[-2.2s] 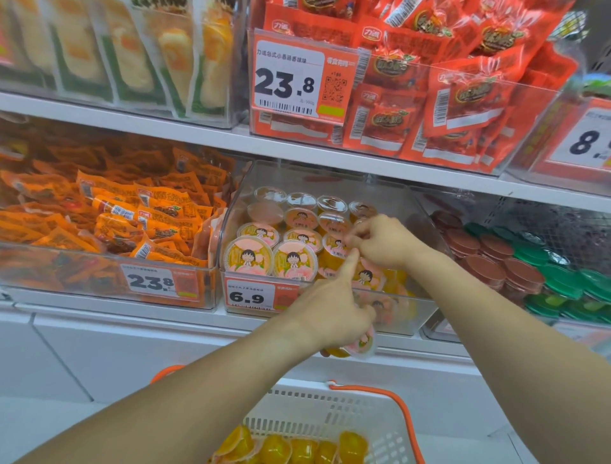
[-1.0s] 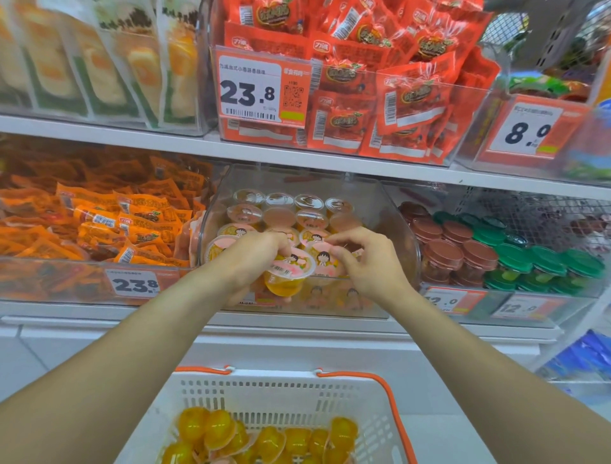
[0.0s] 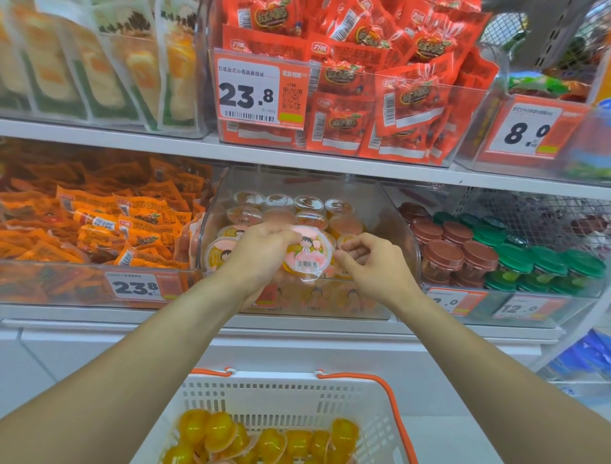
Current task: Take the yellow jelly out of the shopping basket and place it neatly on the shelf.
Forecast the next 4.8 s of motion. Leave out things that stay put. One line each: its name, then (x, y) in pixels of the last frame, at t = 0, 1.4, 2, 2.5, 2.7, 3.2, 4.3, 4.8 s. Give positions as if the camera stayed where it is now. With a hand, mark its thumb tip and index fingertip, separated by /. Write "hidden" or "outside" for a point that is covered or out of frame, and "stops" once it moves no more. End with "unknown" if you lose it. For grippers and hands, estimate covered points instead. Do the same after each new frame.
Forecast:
yellow jelly cup with pink lid: (307, 252) (319, 259) (325, 259) hidden hidden hidden (319, 262) (324, 261)
yellow jelly cup with pink lid: (344, 263) (356, 260) (361, 260) (363, 263) (369, 265) (364, 266) (354, 266) (354, 264)
left hand: (297, 237)/(306, 240) (313, 248)/(314, 233) (322, 252)/(319, 235) (333, 261)/(334, 240) (354, 258)/(345, 243) (345, 254)/(341, 262) (314, 256)/(311, 237) (316, 247)/(310, 234)
right hand: (338, 250)/(342, 250) (358, 250)/(364, 242) (339, 263)/(357, 245) (350, 265)/(356, 247) (359, 241)/(359, 241) (364, 222)/(375, 254) (355, 251)/(353, 245) (359, 253)/(361, 238)

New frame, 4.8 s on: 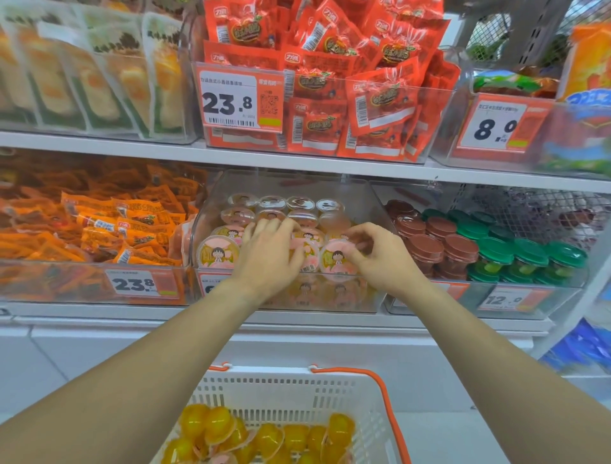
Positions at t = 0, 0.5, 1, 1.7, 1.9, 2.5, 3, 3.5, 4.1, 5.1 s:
yellow jelly cup with pink lid: (305, 255) (294, 255) stops
yellow jelly cup with pink lid: (338, 258) (320, 258) (324, 253) (325, 251) (329, 258) (338, 258) (330, 257) (329, 256) hidden hidden
left hand: (301, 243)/(297, 231) (253, 244)/(249, 233) (259, 243)/(249, 238) (291, 239)/(283, 232) (295, 247)/(294, 242) (286, 246)/(298, 228) (284, 241)/(292, 231) (282, 241)/(289, 230) (258, 244)/(275, 237) (263, 235)/(276, 227)
right hand: (343, 248)/(345, 234) (311, 254)/(310, 243) (307, 248)/(311, 240) (316, 249)/(319, 231) (336, 252)/(338, 247) (354, 260)/(354, 257) (333, 264)/(336, 239) (332, 262)/(338, 239) (298, 257)/(295, 232) (296, 249)/(305, 237)

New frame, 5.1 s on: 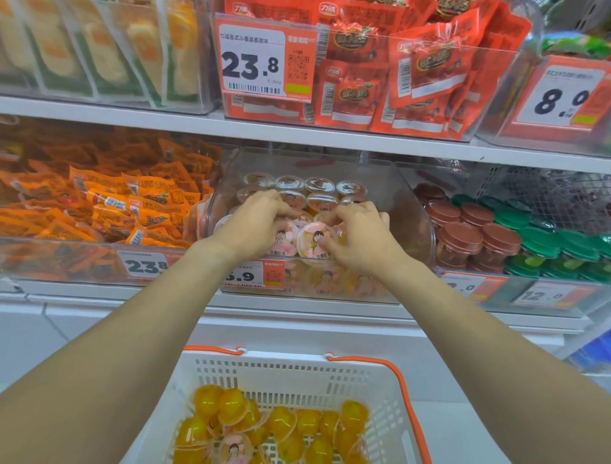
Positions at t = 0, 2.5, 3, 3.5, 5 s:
yellow jelly cup with pink lid: hidden (307, 388) (274, 284) (278, 185) (257, 170)
yellow jelly cup with pink lid: hidden hidden (233, 331) (239, 266) (221, 263)
right hand: (318, 234)/(328, 222) (317, 359)/(288, 387) (305, 268)/(280, 266) (293, 177)/(281, 183) (211, 251)/(226, 254)

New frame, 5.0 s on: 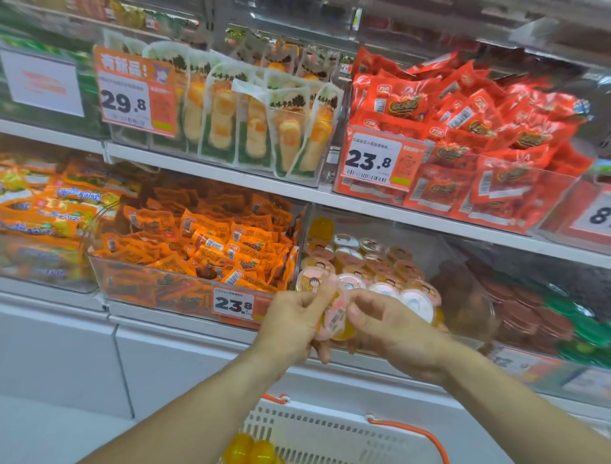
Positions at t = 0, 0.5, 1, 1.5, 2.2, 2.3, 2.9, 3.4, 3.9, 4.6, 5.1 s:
yellow jelly cup with pink lid: (334, 316) (337, 256) (322, 240) stops
yellow jelly cup with pink lid: outside outside outside outside outside outside outside (367, 410) (351, 318) (319, 257) (321, 259)
yellow jelly cup with pink lid: hidden hidden hidden hidden hidden hidden outside (294, 431) (329, 358) (316, 334) (316, 314)
left hand: (335, 274)/(342, 319) (314, 273)/(313, 278) (335, 316)/(336, 323) (337, 351)/(340, 358) outside outside outside (335, 387)/(319, 444) (336, 300)/(355, 325) (319, 310)/(330, 320) (309, 298)/(327, 301)
right hand: (341, 307)/(325, 306) (350, 246)/(330, 257) (310, 247)/(329, 232) (356, 260)/(357, 264) outside outside outside (364, 375)/(334, 378) (335, 313)/(333, 286) (316, 258)/(316, 239) (333, 264)/(330, 263)

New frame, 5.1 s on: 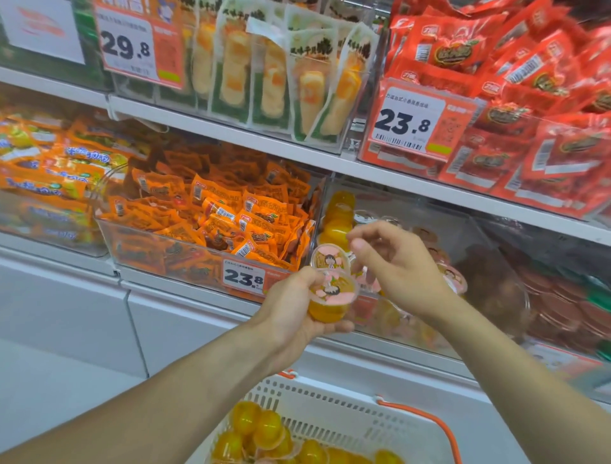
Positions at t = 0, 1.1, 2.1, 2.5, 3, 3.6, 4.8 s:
yellow jelly cup with pink lid: (330, 295) (371, 221) (370, 210) stops
yellow jelly cup with pink lid: outside outside outside outside outside outside (401, 234)
yellow jelly cup with pink lid: outside outside outside outside outside outside (343, 347)
left hand: (323, 276)/(343, 281) (331, 290)/(339, 301) unknown
right hand: (352, 242)/(349, 240) (372, 197)/(376, 218) unknown

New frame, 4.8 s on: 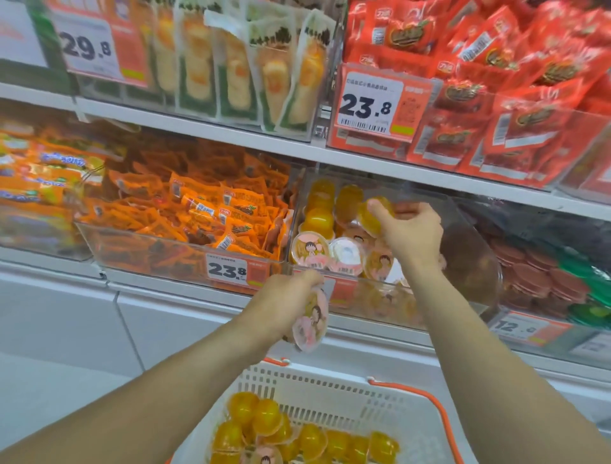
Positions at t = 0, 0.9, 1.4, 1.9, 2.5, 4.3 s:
yellow jelly cup with pink lid: (375, 216) (350, 213) stops
yellow jelly cup with pink lid: (309, 320) (307, 303) (315, 302) (324, 274) (355, 268) (359, 231)
left hand: (315, 291)/(311, 315) (307, 272)/(325, 292) (315, 274)/(331, 289) (362, 292)/(324, 244) (347, 268)/(346, 240) (324, 293)/(332, 296)
right hand: (371, 199)/(389, 210) (365, 234)/(372, 245) (354, 226)/(356, 245) (334, 259)/(322, 248) (362, 234)/(324, 261) (385, 212)/(390, 211)

